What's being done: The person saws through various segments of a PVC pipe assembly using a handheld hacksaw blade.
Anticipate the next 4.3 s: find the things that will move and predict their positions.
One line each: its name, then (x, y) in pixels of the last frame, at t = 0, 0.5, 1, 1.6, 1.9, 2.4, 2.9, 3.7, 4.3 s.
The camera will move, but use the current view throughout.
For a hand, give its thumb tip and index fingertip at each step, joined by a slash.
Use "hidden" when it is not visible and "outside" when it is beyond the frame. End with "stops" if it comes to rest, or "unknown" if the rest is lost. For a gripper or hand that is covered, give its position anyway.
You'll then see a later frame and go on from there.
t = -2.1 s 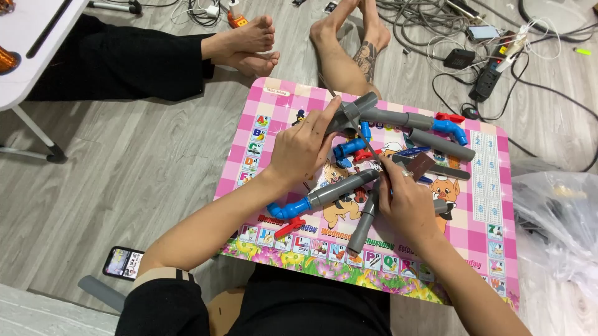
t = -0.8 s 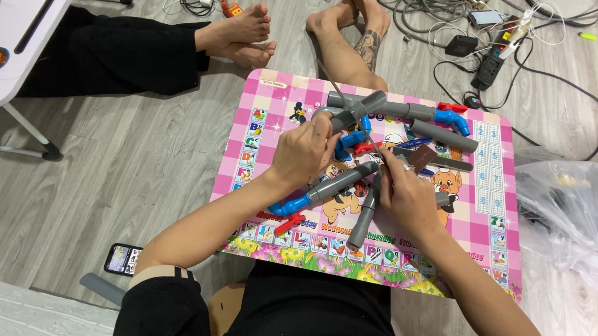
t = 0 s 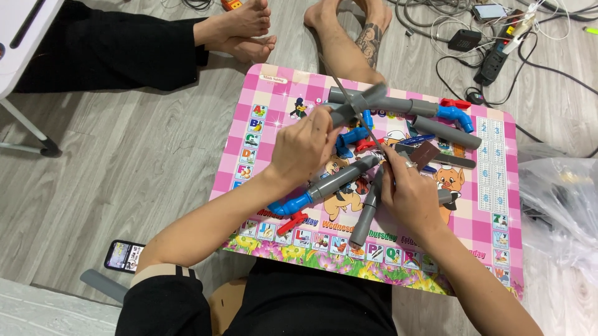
left hand: (339, 122)/(328, 126) (338, 120)/(330, 108) (338, 124)/(328, 109) (343, 128)/(335, 109) (342, 130)/(335, 111) (341, 128)/(336, 108) (342, 125)/(339, 103) (340, 125)/(349, 103) (336, 123)/(342, 85)
right hand: (386, 163)/(381, 143) (383, 164)/(380, 143) (385, 164)/(381, 143) (387, 167)/(382, 145) (389, 167)/(382, 145) (385, 168)/(382, 147) (389, 166)/(383, 145) (385, 173)/(387, 145) (400, 160)/(389, 136)

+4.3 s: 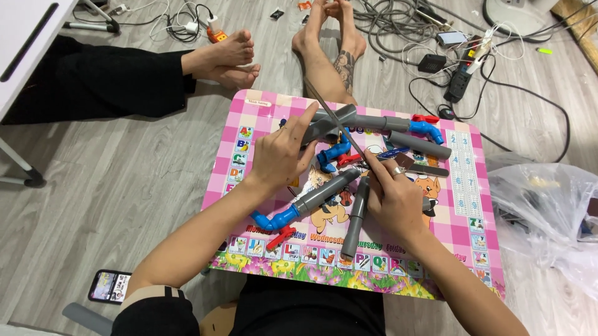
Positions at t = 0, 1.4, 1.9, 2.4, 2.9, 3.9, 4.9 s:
left hand: (315, 140)/(318, 105) (313, 139)/(314, 108) (312, 137)/(314, 107) (313, 138)/(313, 104) (322, 138)/(316, 122) stops
right hand: (375, 171)/(363, 150) (362, 180)/(354, 158) (360, 178)/(351, 156) (364, 177)/(356, 153) (366, 178)/(358, 156) (361, 179)/(355, 156) (363, 177)/(353, 157)

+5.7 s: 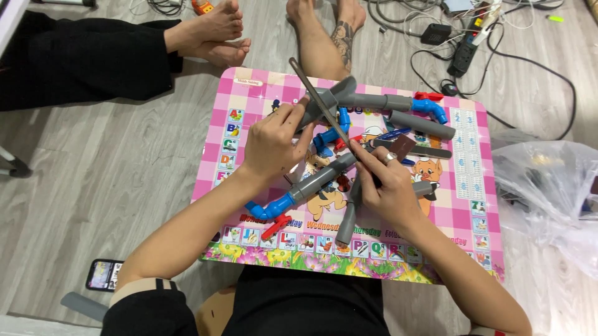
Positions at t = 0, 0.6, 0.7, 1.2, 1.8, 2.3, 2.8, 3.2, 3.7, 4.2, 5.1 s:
gray PVC pipe with angled tip: (322, 102) (316, 102) (319, 116) (312, 97) (311, 96) (322, 104) (316, 96) (318, 101) stops
left hand: (314, 122)/(307, 102) (311, 121)/(303, 104) (321, 132)/(314, 115) (303, 115)/(297, 96) (303, 115)/(295, 98) (312, 121)/(305, 111) (307, 114)/(297, 103) (309, 119)/(300, 108) (308, 119)/(296, 108) (309, 120)/(297, 107) (308, 119)/(301, 101)

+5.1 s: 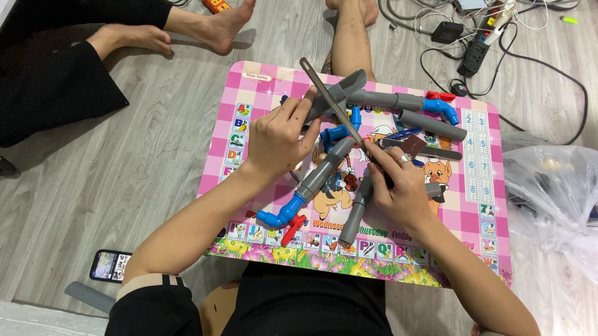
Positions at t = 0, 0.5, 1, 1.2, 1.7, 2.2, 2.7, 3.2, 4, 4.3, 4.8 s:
gray PVC pipe with angled tip: (331, 96) (332, 95) (338, 101) (332, 95) (335, 93) (340, 102) (333, 92) (333, 94) (346, 110) (336, 104) (336, 108)
long flat metal blade tool: (337, 110) (339, 109) (340, 108) (337, 108) (339, 106) (338, 105) (336, 106) (335, 105) (344, 101) (359, 100) (369, 102)
left hand: (321, 115)/(313, 97) (323, 114)/(316, 96) (328, 121)/(320, 103) (323, 115)/(316, 94) (324, 116)/(317, 95) (329, 122)/(321, 103) (322, 113)/(313, 92) (321, 115)/(310, 103) (333, 129)/(326, 110) (326, 121)/(319, 102) (329, 123)/(324, 99)
right hand: (372, 163)/(363, 142) (372, 162)/(363, 141) (371, 161)/(363, 141) (371, 160)/(362, 140) (373, 160)/(363, 138) (372, 157)/(364, 136) (370, 158)/(361, 138) (370, 158)/(362, 137) (377, 155)/(370, 135) (382, 156)/(383, 128) (384, 157)/(382, 144)

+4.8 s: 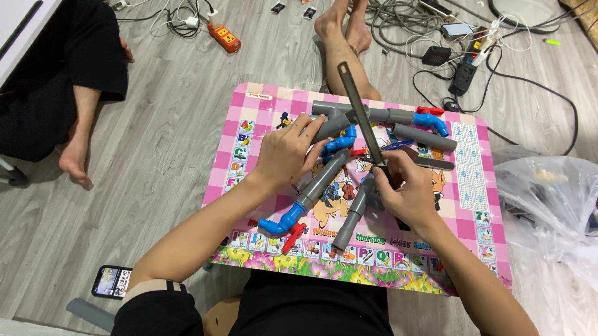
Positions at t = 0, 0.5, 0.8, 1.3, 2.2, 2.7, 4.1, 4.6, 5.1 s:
gray PVC pipe with angled tip: (333, 125) (336, 121) (336, 122) (336, 121) (333, 121) (340, 133) (334, 123) (342, 138) (337, 128)
long flat metal blade tool: (363, 119) (335, 138) (337, 131) (338, 128) stops
left hand: (327, 139)/(322, 117) (327, 141)/(318, 123) (326, 139)/(318, 127) (326, 139)/(322, 116) (326, 139)/(320, 122) (329, 149)/(327, 133) (323, 143)/(317, 127) (330, 152)/(330, 139) (327, 146)/(320, 131)
right hand: (378, 169)/(376, 157) (364, 172)/(361, 153) (367, 170)/(358, 150) (363, 173)/(354, 152) stops

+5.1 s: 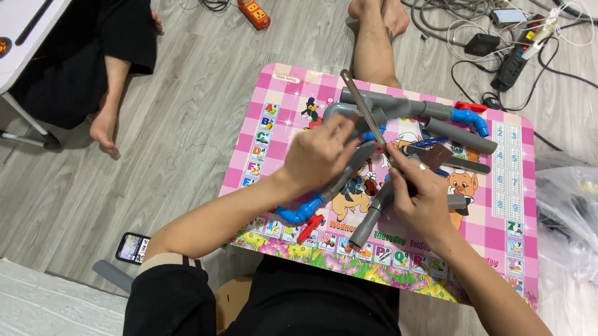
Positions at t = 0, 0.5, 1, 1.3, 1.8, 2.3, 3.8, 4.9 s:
gray PVC pipe with angled tip: (372, 119) (369, 110) (370, 117) (369, 116) (359, 115) (365, 115) (366, 118) (373, 131)
long flat metal blade tool: (369, 118) (369, 117) (368, 120) (369, 120) (382, 124) (370, 126) (373, 129) (372, 124)
right hand: (393, 168)/(386, 144) (393, 169)/(386, 144) (392, 170)/(386, 146) (391, 171)/(386, 145) (398, 167)/(402, 142) (402, 167)/(393, 149) stops

